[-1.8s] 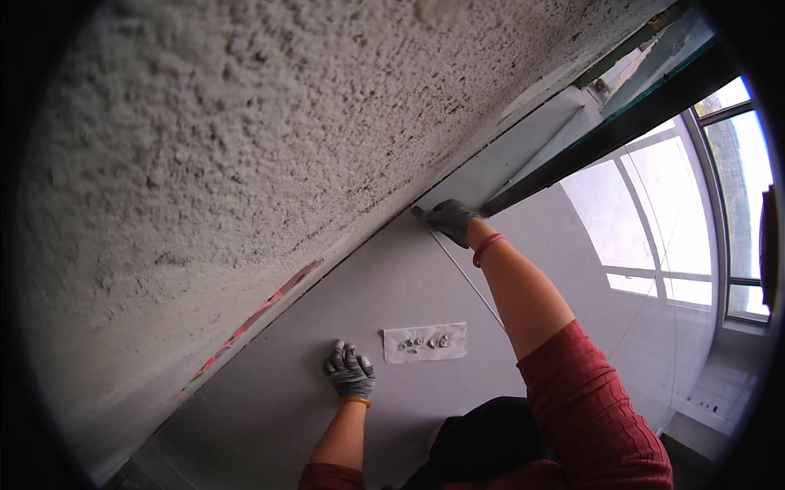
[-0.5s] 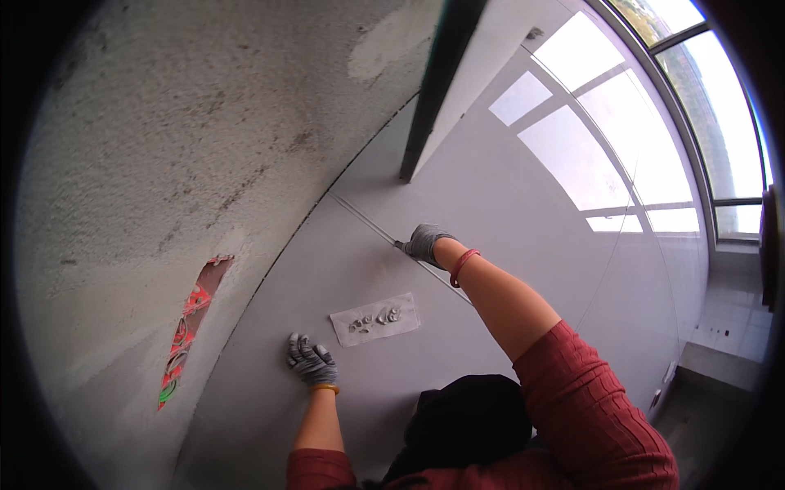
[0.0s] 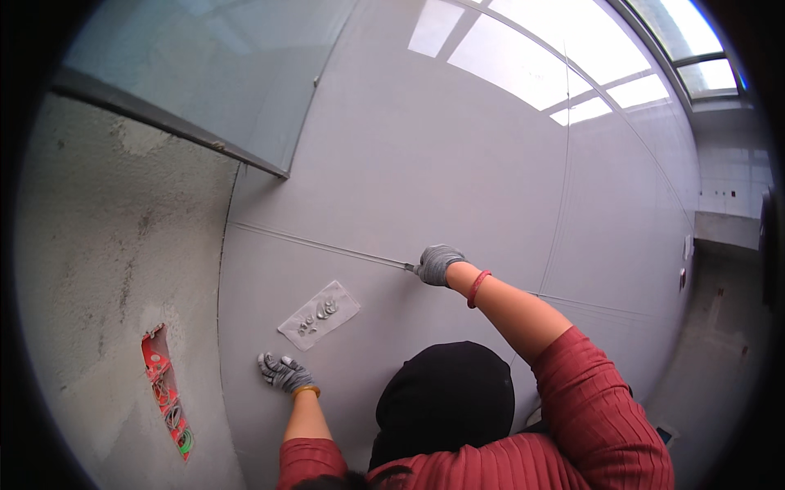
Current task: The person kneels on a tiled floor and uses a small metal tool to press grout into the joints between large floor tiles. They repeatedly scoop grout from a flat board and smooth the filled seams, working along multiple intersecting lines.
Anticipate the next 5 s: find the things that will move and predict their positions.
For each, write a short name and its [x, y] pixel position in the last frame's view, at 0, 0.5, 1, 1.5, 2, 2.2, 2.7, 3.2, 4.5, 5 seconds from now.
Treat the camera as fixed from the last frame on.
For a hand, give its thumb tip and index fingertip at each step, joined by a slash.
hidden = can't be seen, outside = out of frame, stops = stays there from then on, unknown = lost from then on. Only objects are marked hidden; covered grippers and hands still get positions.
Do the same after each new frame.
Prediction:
small metal grout tool: [412, 268] [479, 282] [508, 286] [523, 290] [530, 292] [532, 291] [535, 291] [548, 296] hidden [616, 300]
left hand: [281, 358]/[267, 354] [270, 369]/[250, 375] [441, 379]/[422, 367] [464, 349]/[422, 342] [458, 350]/[418, 342] unknown
right hand: [417, 271]/[432, 273] [487, 284]/[493, 287] [515, 286]/[519, 284] [529, 291]/[534, 287] [537, 292]/[541, 290] [539, 292]/[543, 289] [541, 293]/[547, 289] [553, 297]/[560, 295] [624, 313]/[623, 310] [618, 303]/[626, 301]

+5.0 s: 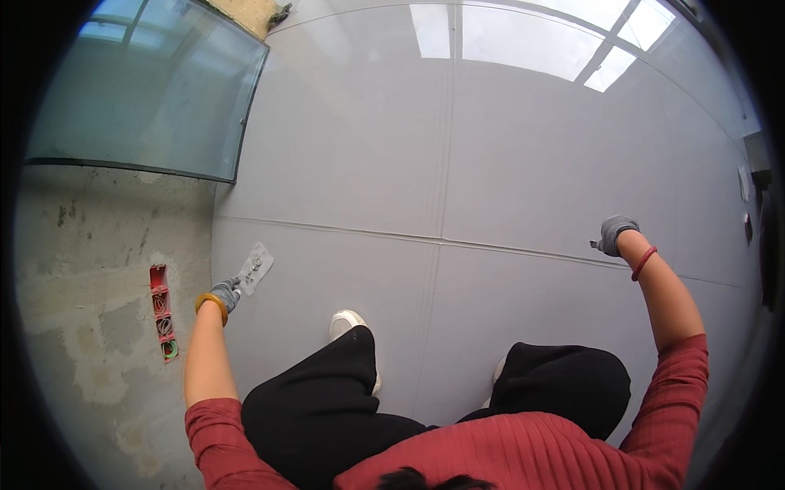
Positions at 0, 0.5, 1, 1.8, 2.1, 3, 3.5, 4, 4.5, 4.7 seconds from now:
small metal grout tool: [596, 244] [489, 266] [429, 226] [369, 210] [375, 223] [360, 219] [359, 237] [446, 251] stops
white paper sheet with grout blobs: [254, 268] [254, 268] [257, 269] [344, 204] [343, 200] [324, 185] [315, 178] [320, 176] [321, 171] [322, 169]
left hand: [235, 294]/[236, 281] [250, 266]/[250, 265] [250, 267]/[252, 259] [338, 215]/[355, 205] [335, 214]/[363, 200] [330, 204]/[345, 189] [322, 199]/[328, 183] [317, 198]/[326, 183] unknown
right hand: [597, 246]/[616, 243] [487, 266]/[518, 268] [433, 230]/[459, 235] [369, 217]/[380, 239] [374, 230]/[385, 247] [365, 231]/[372, 235] [365, 249]/[380, 256] [444, 251]/[445, 272] stops

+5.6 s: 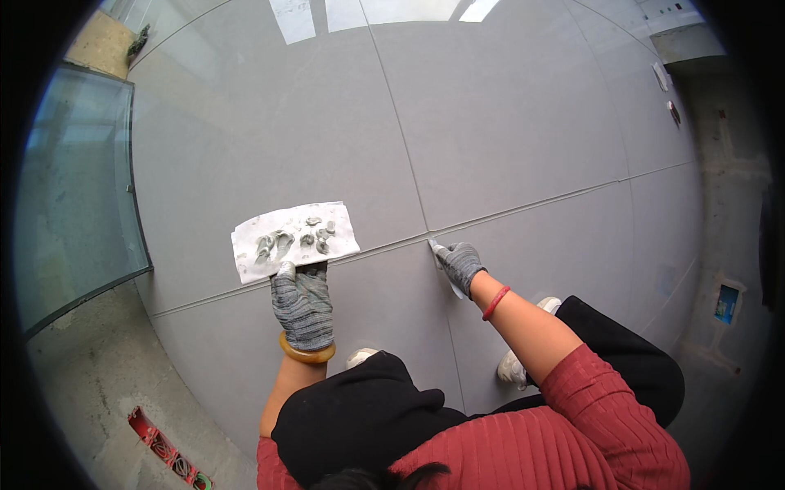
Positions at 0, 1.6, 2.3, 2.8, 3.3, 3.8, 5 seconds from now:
small metal grout tool: [435, 247] [447, 367] [347, 259] [376, 236] [411, 207] [406, 200] [462, 158]
white paper sheet with grout blobs: [294, 240] [310, 231] [336, 269] [336, 258] [319, 244] hidden [313, 227]
left hand: [288, 262]/[284, 233] [286, 268]/[291, 217] [294, 255]/[337, 237] [298, 243]/[336, 226] [280, 245]/[312, 221] unknown
right hand: [432, 245]/[440, 268] [441, 357]/[446, 370] [354, 265]/[382, 262] [388, 240]/[412, 237] [416, 207]/[434, 209] [410, 200]/[430, 204] [558, 158]/[556, 155]

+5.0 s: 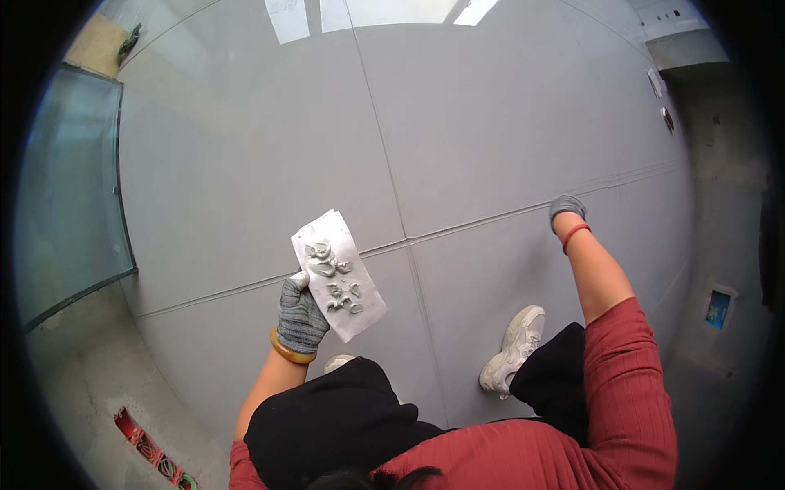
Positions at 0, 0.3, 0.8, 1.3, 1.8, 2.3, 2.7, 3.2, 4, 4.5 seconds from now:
small metal grout tool: [478, 216] [494, 206] [372, 249] [385, 248] [412, 219] [406, 219] [405, 216] [401, 199] [356, 64] [307, 194]
white paper sheet with grout blobs: [336, 274] [341, 271] [350, 276] [350, 273] [292, 253] [290, 250] [287, 246] [286, 240] [281, 235] [287, 227]
left hand: [302, 274]/[327, 248] [313, 268]/[341, 241] [312, 265]/[355, 249] [305, 260]/[336, 240] [250, 253]/[275, 231] [250, 251]/[272, 228] [247, 247]/[269, 224] [246, 242]/[269, 218] [241, 238]/[271, 215] [253, 218]/[286, 199]
right hand: [561, 215]/[559, 212] [503, 210]/[520, 216] [379, 248]/[397, 257] [415, 261]/[411, 255] [421, 212]/[432, 204] [420, 205]/[423, 203] [422, 201]/[424, 201] [420, 183]/[418, 184] [369, 61]/[378, 63] [314, 188]/[343, 205]

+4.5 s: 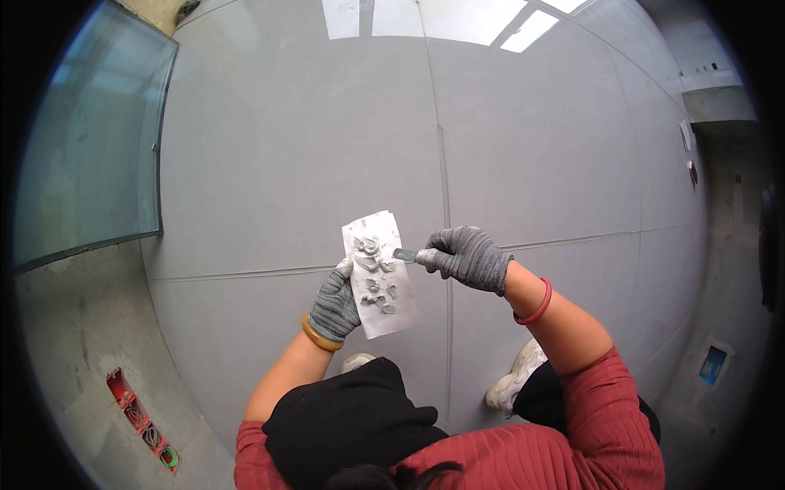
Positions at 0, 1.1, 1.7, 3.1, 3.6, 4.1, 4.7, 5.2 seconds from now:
small metal grout tool: [408, 255] [576, 304] [486, 301] [431, 302] [379, 278] [371, 262] [366, 270] [345, 328]
white paper sheet with grout blobs: [379, 273] [359, 241] [361, 215] [334, 217] [252, 339] [279, 349] [284, 344] [321, 319]
left hand: [350, 259]/[379, 246] [335, 232]/[355, 217] [348, 200]/[367, 189] [328, 205]/[335, 205] [244, 349]/[245, 333] [267, 353]/[270, 341] [274, 350]/[280, 336] [306, 320]/[316, 308]
right hand: [419, 255]/[434, 269] [579, 305]/[584, 307] [489, 299]/[489, 301] [435, 306]/[439, 308] [383, 281]/[393, 280] [370, 263]/[381, 260] [365, 270]/[378, 271] [361, 327]/[355, 325]

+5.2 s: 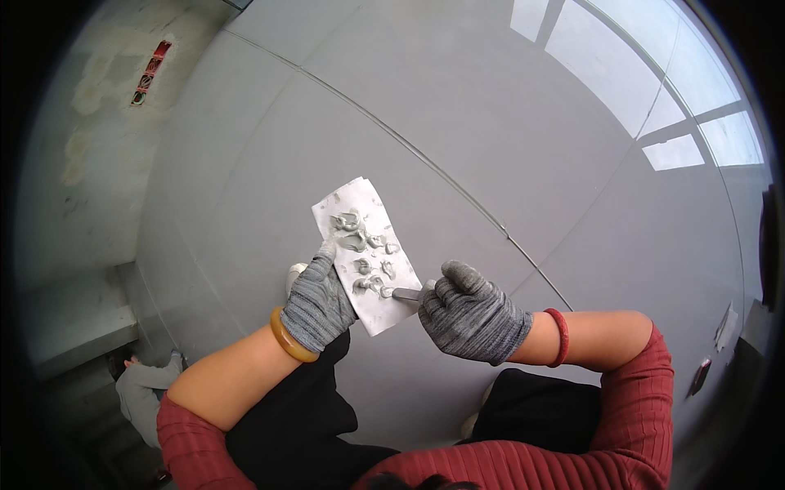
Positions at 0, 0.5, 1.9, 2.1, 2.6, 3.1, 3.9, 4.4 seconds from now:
small metal grout tool: [407, 294] [483, 273] [501, 211] [501, 210] [514, 231] [525, 245] [530, 249] [529, 252]
white paper sheet with grout blobs: [365, 255] [378, 233] [350, 230] [352, 227] [362, 216] [363, 211] [367, 204] [367, 202]
left hand: [332, 239]/[366, 229] [337, 217]/[378, 206] [307, 220]/[343, 207] [309, 217]/[344, 205] [318, 205]/[355, 192] unknown
right hand: [447, 306]/[437, 296] [514, 299]/[513, 287] [501, 211]/[519, 220] [501, 210]/[519, 220] [512, 230]/[533, 240] [525, 245]/[545, 256] [530, 250]/[550, 264] [529, 253]/[550, 268]

